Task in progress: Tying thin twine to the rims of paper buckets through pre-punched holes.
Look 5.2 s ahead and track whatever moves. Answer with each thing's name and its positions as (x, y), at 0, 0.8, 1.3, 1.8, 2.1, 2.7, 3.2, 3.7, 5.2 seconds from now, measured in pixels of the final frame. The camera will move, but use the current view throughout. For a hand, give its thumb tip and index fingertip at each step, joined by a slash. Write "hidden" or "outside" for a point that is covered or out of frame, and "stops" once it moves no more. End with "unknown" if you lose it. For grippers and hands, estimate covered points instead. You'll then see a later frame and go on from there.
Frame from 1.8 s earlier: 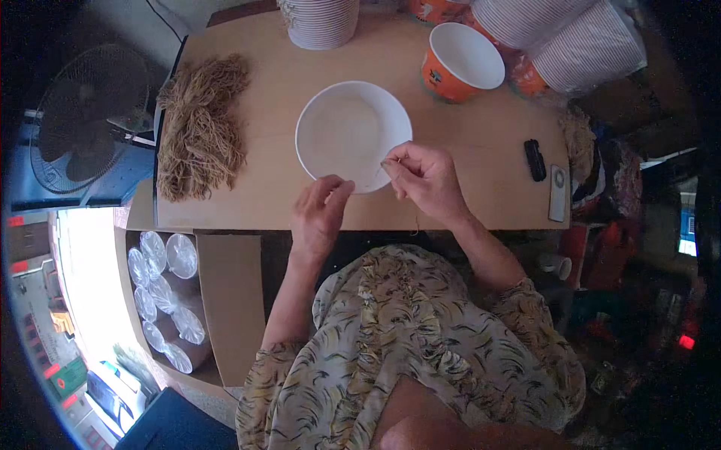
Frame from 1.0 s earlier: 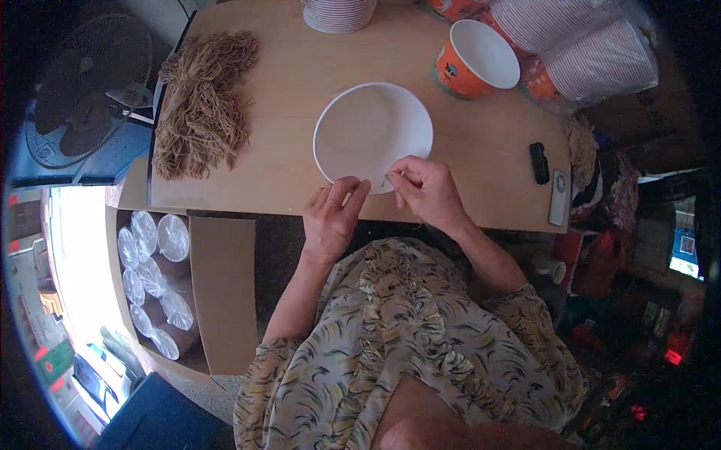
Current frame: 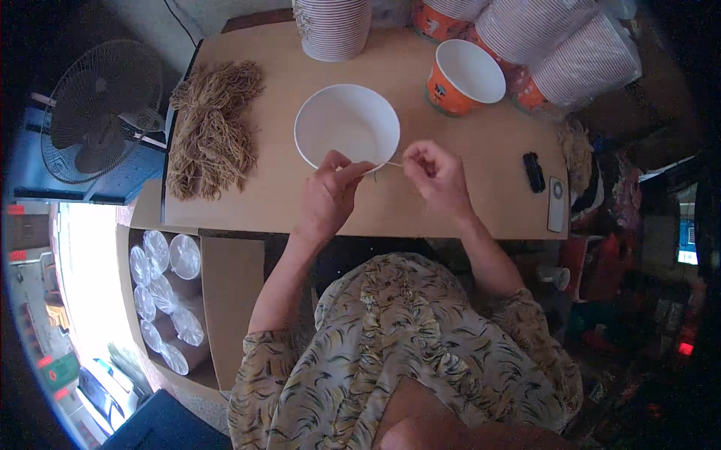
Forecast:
thin strand of twine: (394, 164) (396, 180) (401, 168) (398, 167) (404, 175) (405, 163) (402, 162) (401, 157) (388, 159)
left hand: (358, 176)/(370, 166) (340, 167)/(349, 158) (296, 404)/(312, 398) (345, 317)/(359, 293) (391, 161)/(397, 156) (390, 162)/(387, 176) (389, 162)/(391, 173) (390, 162)/(396, 163) (371, 157)/(373, 154)
right hand: (405, 162)/(407, 163) (403, 203)/(406, 203) (402, 186)/(404, 186) (405, 187)/(406, 186) (407, 187)/(410, 185) (425, 144)/(414, 147) (417, 165)/(415, 163) (417, 146)/(414, 150) (402, 159)/(397, 152)

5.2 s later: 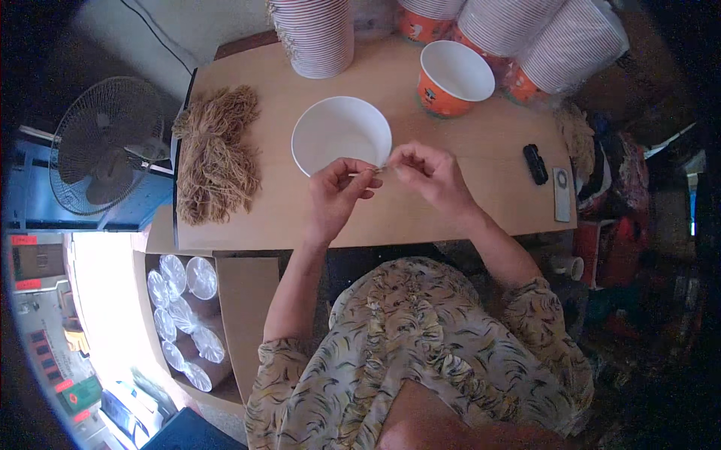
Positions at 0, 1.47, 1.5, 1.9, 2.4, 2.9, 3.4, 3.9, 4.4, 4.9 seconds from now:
thin strand of twine: (382, 170) (391, 173) (392, 173) (384, 176) (385, 184) (385, 181) (381, 180) (387, 174) (393, 181) (406, 189)
left hand: (365, 169)/(368, 166) (381, 179)/(383, 176) (381, 179)/(383, 177) (379, 179)/(380, 176) (378, 185)/(378, 181) (378, 185)/(376, 182) (378, 185)/(375, 182) (377, 182)/(377, 179) (387, 194)/(386, 187) (376, 201)/(379, 195)
right hand: (395, 169)/(389, 162) (398, 162)/(397, 171) (401, 159)/(399, 168) (391, 171)/(385, 176) (390, 183)/(387, 183) (389, 182)/(389, 183) (386, 179)/(384, 181) (396, 166)/(392, 169) (397, 177)/(397, 178) (421, 185)/(423, 186)

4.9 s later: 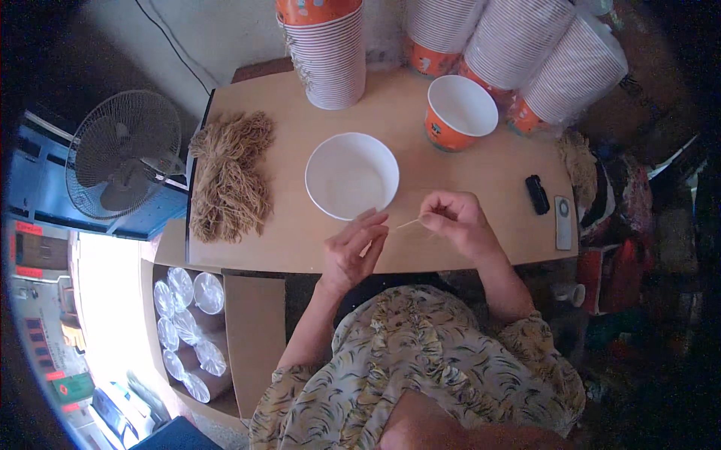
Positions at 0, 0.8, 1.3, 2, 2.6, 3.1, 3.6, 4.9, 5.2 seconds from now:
orange paper bucket with white interior: (353, 175) (330, 170) (325, 173) (325, 173) (325, 173) (325, 173) (324, 192) (327, 216) (330, 215)
thin strand of twine: (410, 223) (420, 176) (406, 164) (388, 243) (382, 250) (406, 157) (353, 194) (333, 220) (335, 218)
left hand: (382, 232)/(385, 227) (346, 220)/(343, 206) (413, 218)/(416, 210) (379, 247)/(379, 243) (368, 254)/(367, 255) (297, 214)/(297, 199) (323, 250)/(328, 237) (334, 268)/(336, 259) (334, 270)/(337, 259)
right hand: (424, 219)/(426, 220) (464, 178)/(448, 173) (440, 165)/(428, 159) (394, 244)/(393, 239) (392, 246)/(392, 247) (415, 142)/(417, 141) (350, 215)/(357, 217) (352, 242)/(358, 238) (351, 242)/(357, 239)

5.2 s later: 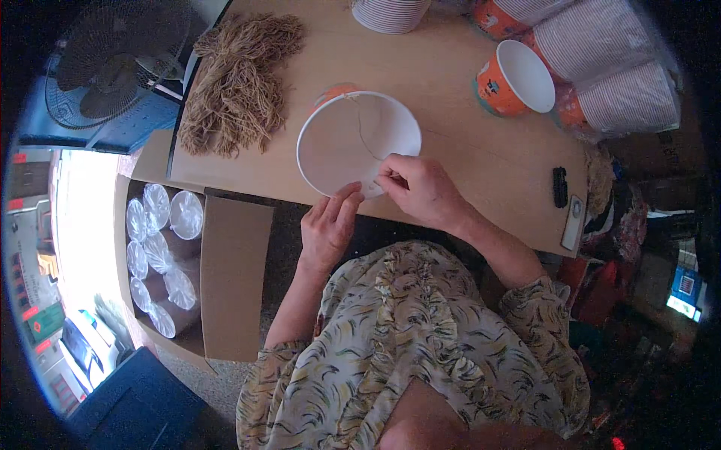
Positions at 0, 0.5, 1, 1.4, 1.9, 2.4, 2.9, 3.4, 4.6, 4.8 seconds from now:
orange paper bucket with white interior: (358, 143) (359, 143) (364, 123) (353, 117) (358, 117) (383, 121) (390, 129) (388, 126) (400, 117) (401, 116)
thin strand of twine: (367, 147) (368, 148) (380, 140) (352, 143) (369, 136) (385, 140) (386, 170) (399, 162) (400, 144) (397, 145)
left hand: (349, 207)/(357, 196) (349, 205)/(357, 195) (357, 189)/(373, 174) (369, 174)/(380, 160) (388, 176)/(386, 164) (391, 164)/(387, 153) (385, 161)/(383, 145) (394, 165)/(391, 150) (388, 160)/(388, 153) (383, 158)/(383, 149)
right hand: (381, 180)/(388, 177) (383, 180)/(391, 178) (384, 177)/(389, 172) (394, 176)/(393, 174) (380, 176)/(377, 177) (387, 198)/(388, 195) (413, 226)/(410, 216) (409, 154)/(411, 154) (403, 139)/(404, 147) (402, 143)/(403, 148)

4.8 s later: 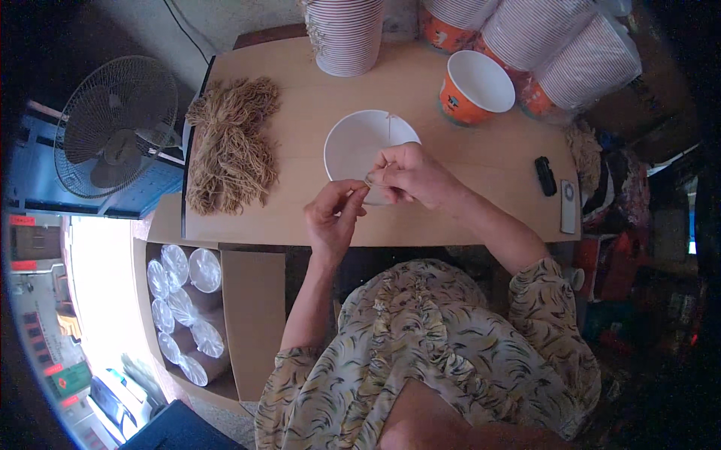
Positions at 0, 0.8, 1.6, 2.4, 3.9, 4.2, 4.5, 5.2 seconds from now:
orange paper bucket with white interior: (371, 153) (369, 155) (373, 154) (376, 153) (379, 156) (385, 155) stops
thin strand of twine: (371, 180) (376, 179) (377, 187) (382, 183) (382, 190) (386, 186) (387, 186) (393, 188)
left hand: (361, 193)/(360, 186) (359, 187)/(363, 188) (367, 187)/(368, 186) (378, 190)/(378, 187) stops
right hand: (373, 177)/(376, 181) (385, 174)/(383, 172) (385, 191)/(385, 189) (385, 181)/(387, 184) (385, 189)/(389, 192) (390, 181)/(393, 187) (388, 186)/(385, 189) (391, 177)/(388, 185)

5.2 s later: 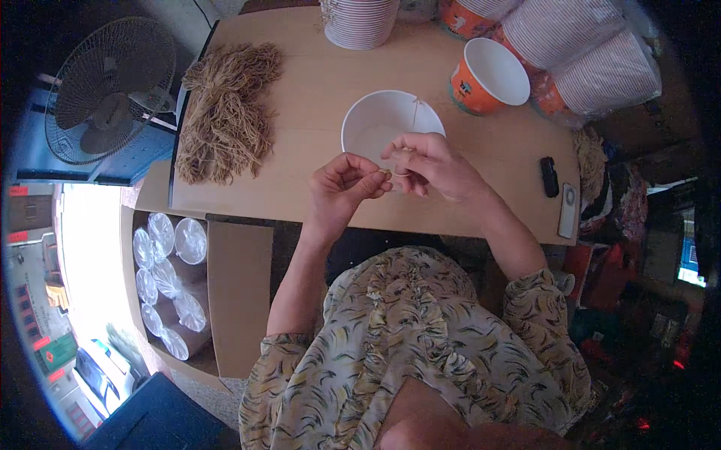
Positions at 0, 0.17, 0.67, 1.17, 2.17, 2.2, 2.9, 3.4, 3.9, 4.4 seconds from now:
right hand: (394, 157)/(390, 166) (389, 162)/(389, 170) (393, 160)/(394, 171) (390, 168)/(391, 173) (394, 171)/(395, 173) (393, 172)/(395, 174) (396, 164)/(396, 169) (397, 160)/(397, 165) (391, 163)/(392, 171) (401, 153)/(391, 146)

